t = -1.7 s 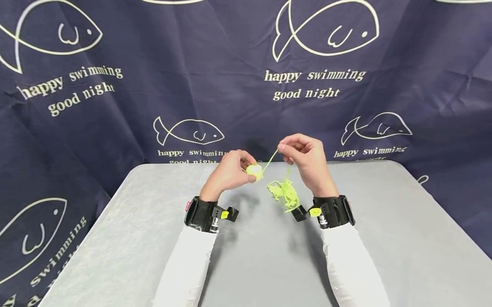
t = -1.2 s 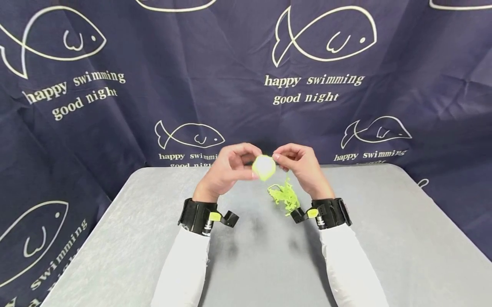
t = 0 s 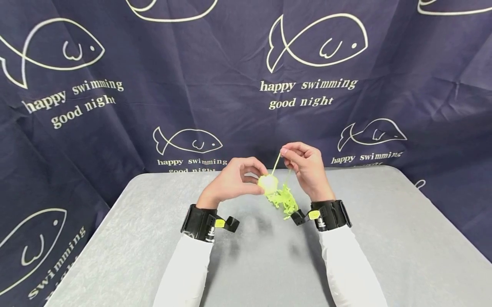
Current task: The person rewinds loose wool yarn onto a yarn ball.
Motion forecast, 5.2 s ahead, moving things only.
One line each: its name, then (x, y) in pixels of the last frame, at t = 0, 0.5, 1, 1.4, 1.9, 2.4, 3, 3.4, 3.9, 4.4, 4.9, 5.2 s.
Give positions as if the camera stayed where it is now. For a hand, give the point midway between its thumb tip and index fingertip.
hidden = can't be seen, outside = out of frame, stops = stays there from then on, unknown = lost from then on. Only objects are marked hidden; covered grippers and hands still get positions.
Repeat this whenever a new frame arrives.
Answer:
green yarn ball with white core: (268, 183) (249, 149) (240, 157) (257, 184) (253, 162) (242, 152) (259, 184) (252, 161) (234, 143) (236, 153) (257, 190) (255, 186)
loose green yarn: (283, 200) (283, 200) (282, 199) (283, 200) (284, 201) (281, 203) (283, 202) (283, 202) (277, 205) (274, 203) (279, 219) (279, 220)
left hand: (263, 184) (241, 151) (237, 158) (254, 185) (245, 162) (238, 154) (255, 184) (244, 162) (229, 143) (237, 153) (255, 192) (250, 185)
right hand: (279, 151) (258, 172) (263, 168) (279, 150) (264, 167) (256, 173) (275, 151) (262, 167) (254, 175) (259, 169) (288, 144) (286, 146)

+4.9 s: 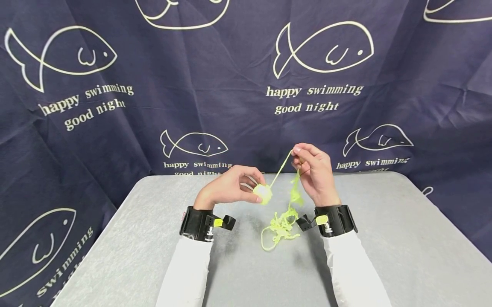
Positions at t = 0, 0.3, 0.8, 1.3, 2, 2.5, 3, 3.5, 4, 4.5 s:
green yarn ball with white core: (262, 194) (261, 188) (232, 140) (245, 154) (269, 185) (248, 148) (240, 147) (249, 172) (261, 191) (252, 159)
left hand: (260, 195) (256, 188) (224, 144) (243, 156) (264, 187) (240, 152) (238, 149) (249, 173) (259, 193) (245, 161)
right hand: (294, 148) (292, 150) (272, 174) (270, 171) (281, 156) (267, 169) (262, 176) (273, 166) (280, 157) (271, 166)

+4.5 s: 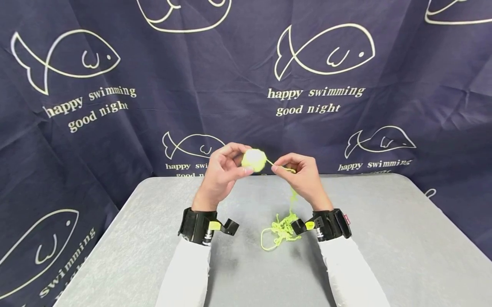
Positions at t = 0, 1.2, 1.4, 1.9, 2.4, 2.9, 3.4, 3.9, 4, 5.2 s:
green yarn ball with white core: (254, 160) (271, 189) (272, 186) (254, 152) (251, 163) (265, 195) (264, 170) (246, 148) (246, 150) (253, 151)
left hand: (247, 162) (269, 191) (266, 188) (248, 155) (249, 165) (264, 198) (255, 172) (243, 152) (244, 154) (248, 154)
right hand: (272, 168) (288, 157) (282, 159) (266, 179) (270, 173) (286, 155) (275, 167) (265, 180) (265, 180) (264, 175)

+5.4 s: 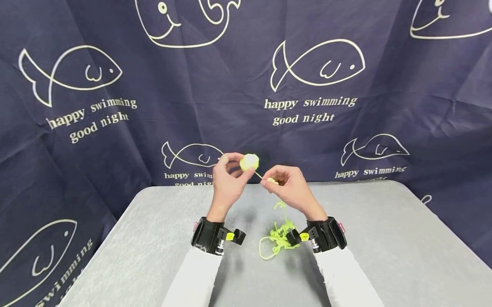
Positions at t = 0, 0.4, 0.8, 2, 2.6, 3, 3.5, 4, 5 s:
green yarn ball with white core: (249, 162) (259, 188) (271, 191) (259, 198) (243, 162) (223, 157) (247, 190) (264, 195) (251, 195)
left hand: (247, 164) (257, 191) (267, 192) (257, 202) (236, 165) (222, 160) (246, 194) (260, 196) (251, 199)
right hand: (261, 183) (275, 170) (278, 170) (281, 167) (269, 185) (265, 195) (290, 167) (280, 173) (286, 165)

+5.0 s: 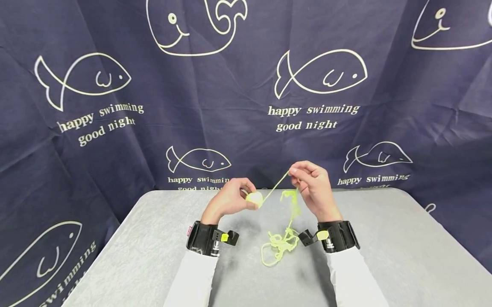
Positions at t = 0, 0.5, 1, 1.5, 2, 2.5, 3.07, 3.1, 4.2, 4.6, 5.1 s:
green yarn ball with white core: (254, 200) (266, 201) (245, 162) (257, 184) (272, 211) (229, 154) (244, 176) (247, 178) (251, 162) (256, 184) (269, 210)
left hand: (254, 203) (262, 203) (240, 165) (255, 187) (269, 211) (225, 154) (243, 178) (245, 180) (247, 166) (254, 186) (266, 210)
right hand: (290, 170) (286, 174) (268, 195) (281, 178) (293, 171) (271, 198) (278, 187) (280, 184) (265, 197) (280, 177) (288, 171)

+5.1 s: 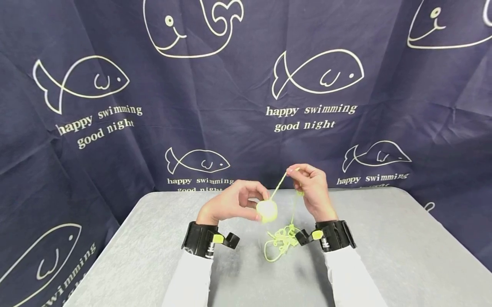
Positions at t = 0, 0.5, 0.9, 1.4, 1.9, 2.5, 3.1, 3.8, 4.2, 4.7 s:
green yarn ball with white core: (267, 211) (246, 164) (257, 187) (267, 207) (252, 165) (259, 194) (267, 185) (246, 166) (246, 164) (259, 185)
left hand: (263, 211) (244, 166) (255, 189) (263, 208) (247, 167) (257, 196) (263, 185) (243, 163) (241, 160) (259, 186)
right hand: (286, 171) (263, 199) (278, 177) (288, 169) (262, 194) (287, 168) (275, 178) (263, 192) (263, 192) (277, 176)

